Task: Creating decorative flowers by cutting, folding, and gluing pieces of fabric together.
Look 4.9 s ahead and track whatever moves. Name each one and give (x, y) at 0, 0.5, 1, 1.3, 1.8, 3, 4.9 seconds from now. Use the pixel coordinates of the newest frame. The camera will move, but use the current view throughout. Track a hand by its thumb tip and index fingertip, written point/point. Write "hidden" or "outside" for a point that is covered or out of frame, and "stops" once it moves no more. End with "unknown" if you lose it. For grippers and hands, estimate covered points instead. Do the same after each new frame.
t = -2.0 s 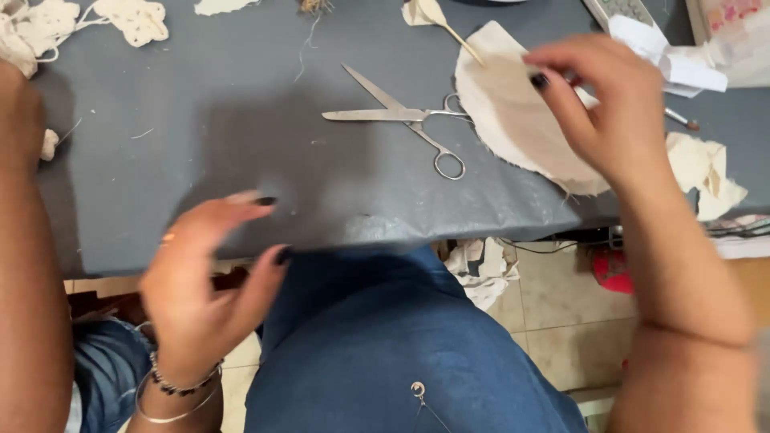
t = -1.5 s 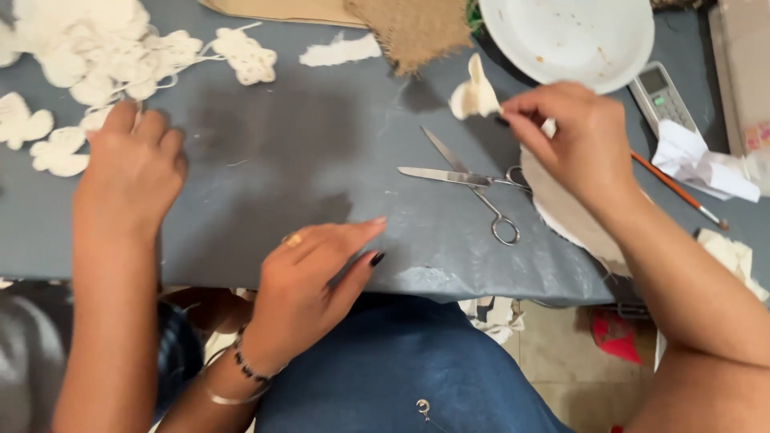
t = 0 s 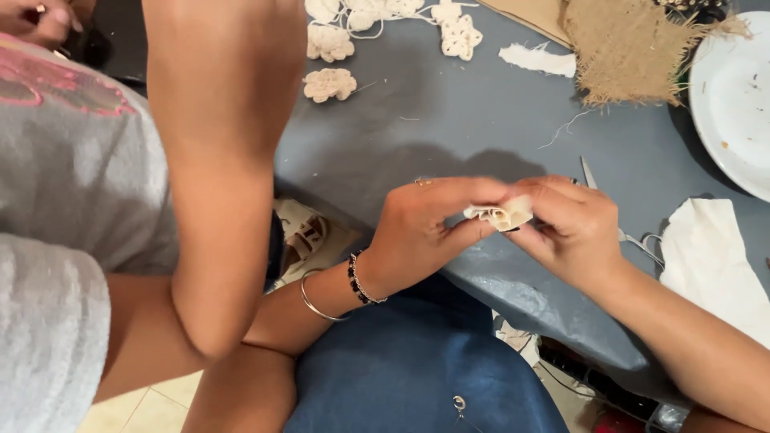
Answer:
fabric flower bud on a wooden stick: (503, 214) (500, 224) (524, 233) (526, 222) (525, 231) (469, 214) (491, 218)
left hand: (500, 218)/(503, 199) (505, 223)/(510, 196) (503, 222)/(525, 207) (489, 200)/(509, 200) (493, 210)/(498, 220) (441, 206)/(470, 192) (493, 208)/(497, 210)
right hand: (497, 219)/(504, 205) (497, 204)/(504, 193) (512, 208)/(515, 204) (524, 261)/(542, 224) (542, 230)/(544, 232) outside (750, 190)/(737, 174)

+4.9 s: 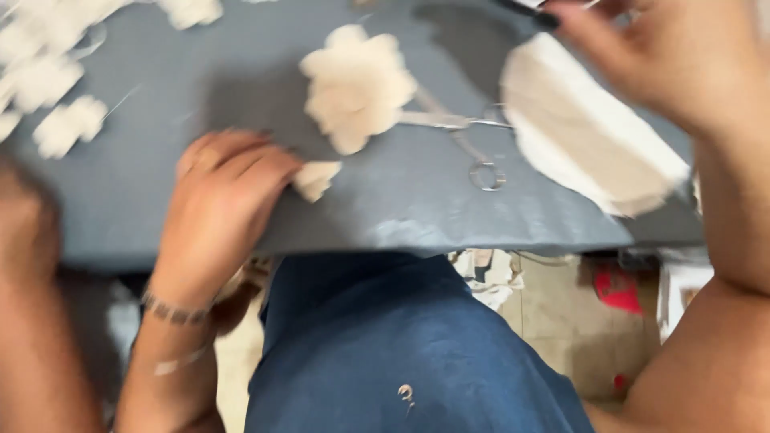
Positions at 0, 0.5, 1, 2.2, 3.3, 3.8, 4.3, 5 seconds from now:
fabric flower bud on a wooden stick: (314, 179) (328, 199) (344, 192) stops
clear glue bottle with blue and white label: hidden outside outside outside outside (434, 69) (488, 52) (504, 89)
creased white paper note: hidden (714, 84) (714, 84) (733, 86) hidden hidden hidden hidden
left hand: (287, 174)/(296, 173) (305, 169)/(327, 183) (545, 223)/(558, 174) (677, 156)/(706, 136) unknown

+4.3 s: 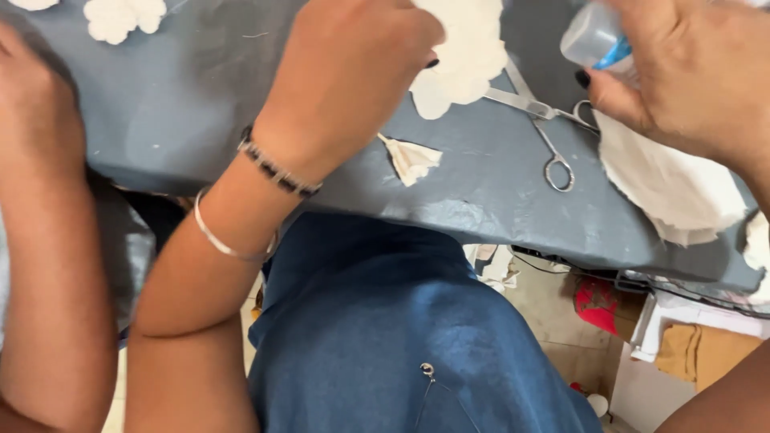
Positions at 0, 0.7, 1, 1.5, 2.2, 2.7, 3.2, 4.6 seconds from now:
fabric flower bud on a wooden stick: (410, 160) (410, 160) (410, 160) (429, 158) (378, 149) (379, 87) (358, 78) (358, 78)
five-petal fabric cutout with center hole: hidden hidden (521, 128) (545, 181) (444, 183) stops
clear glue bottle with blue and white label: (599, 38) (617, 83) (625, 92) (625, 92) (625, 92) (625, 92) (659, 122) (537, 153)
left hand: (389, 50)/(387, 67) (440, 18)/(410, 59) (416, 124)/(453, 95) (362, 139)/(366, 163) (390, 164)/(397, 153) (314, 85)/(347, 77) (439, 293)/(455, 195) (416, 292)/(449, 196)
right hand: (604, 85)/outside (568, 109)/(622, 2) (526, 135)/(527, 124) (562, 181)/(568, 167) (471, 207)/(467, 194) (601, 126)/(661, 62) (616, 167)/(660, 86) (517, 187)/(550, 125)

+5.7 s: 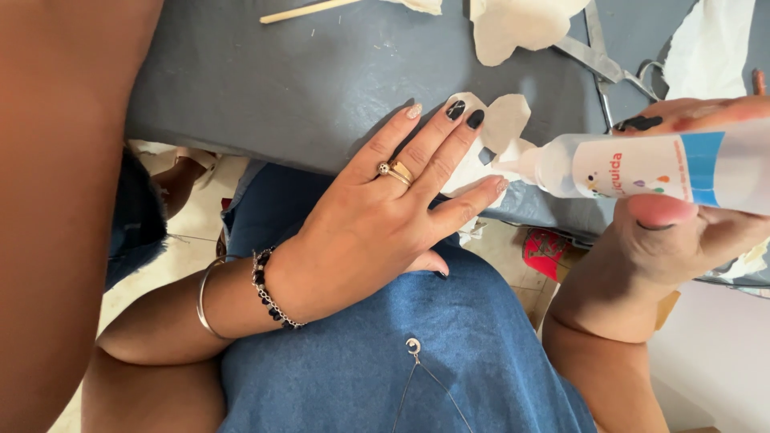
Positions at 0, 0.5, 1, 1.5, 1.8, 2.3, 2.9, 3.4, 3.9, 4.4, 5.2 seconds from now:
clear glue bottle with blue and white label: (656, 166) (655, 163) (691, 172) (660, 163) (650, 163) (657, 164) (654, 157) (653, 147) (636, 186) (654, 178) (659, 162)
left hand: (432, 278)/(498, 180) (434, 277)/(500, 180) (427, 276)/(498, 185) (425, 276)/(498, 186) (422, 274)/(502, 183) stops
right hand: (652, 217)/(673, 133) (641, 214)/(678, 125) (635, 201)/(698, 121) (585, 192)/(668, 114) (565, 194)/(714, 89) (575, 189)/(668, 111) (561, 183)/(673, 100) (563, 182)/(713, 86) (551, 217)/(599, 140) (569, 211)/(625, 130) (614, 199)/(664, 103)

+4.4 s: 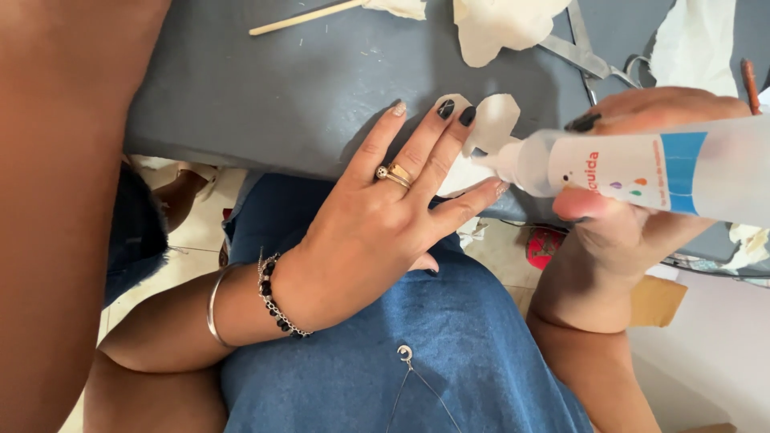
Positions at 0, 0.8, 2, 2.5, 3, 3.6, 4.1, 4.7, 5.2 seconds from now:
clear glue bottle with blue and white label: (641, 167) (647, 151) (646, 173) (641, 178) (658, 158) (630, 147) (629, 153) (645, 172) (633, 138)
right hand: (561, 204)/(613, 122) (604, 190)/(650, 94) (572, 191)/(668, 121) (576, 203)/(629, 130) (583, 179)/(714, 109) (606, 220)/(638, 94) (705, 198)/(666, 120) (569, 200)/(669, 131) (582, 185)/(659, 57)

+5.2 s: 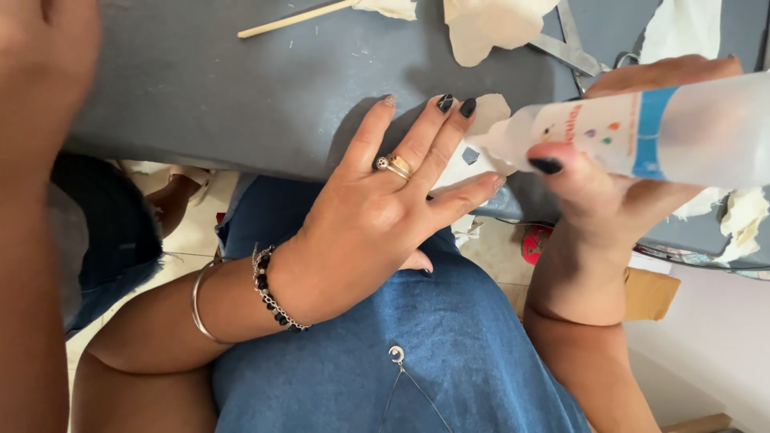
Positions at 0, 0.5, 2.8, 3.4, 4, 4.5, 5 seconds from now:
fabric flower bud on a wooden stick: (385, 7) (385, 7) (385, 7) (385, 7) (385, 7) outside (614, 158)
clear glue bottle with blue and white label: (626, 135) (660, 165) hidden outside outside hidden hidden
left hand: (410, 274)/(495, 177) (414, 275)/(500, 178) (461, 273)/(509, 177) (479, 270)/(505, 173) (466, 271)/(503, 187) (411, 21)/outside (611, 161)/(629, 175)
right hand: (576, 183)/(649, 53) (583, 197)/(673, 129) unknown

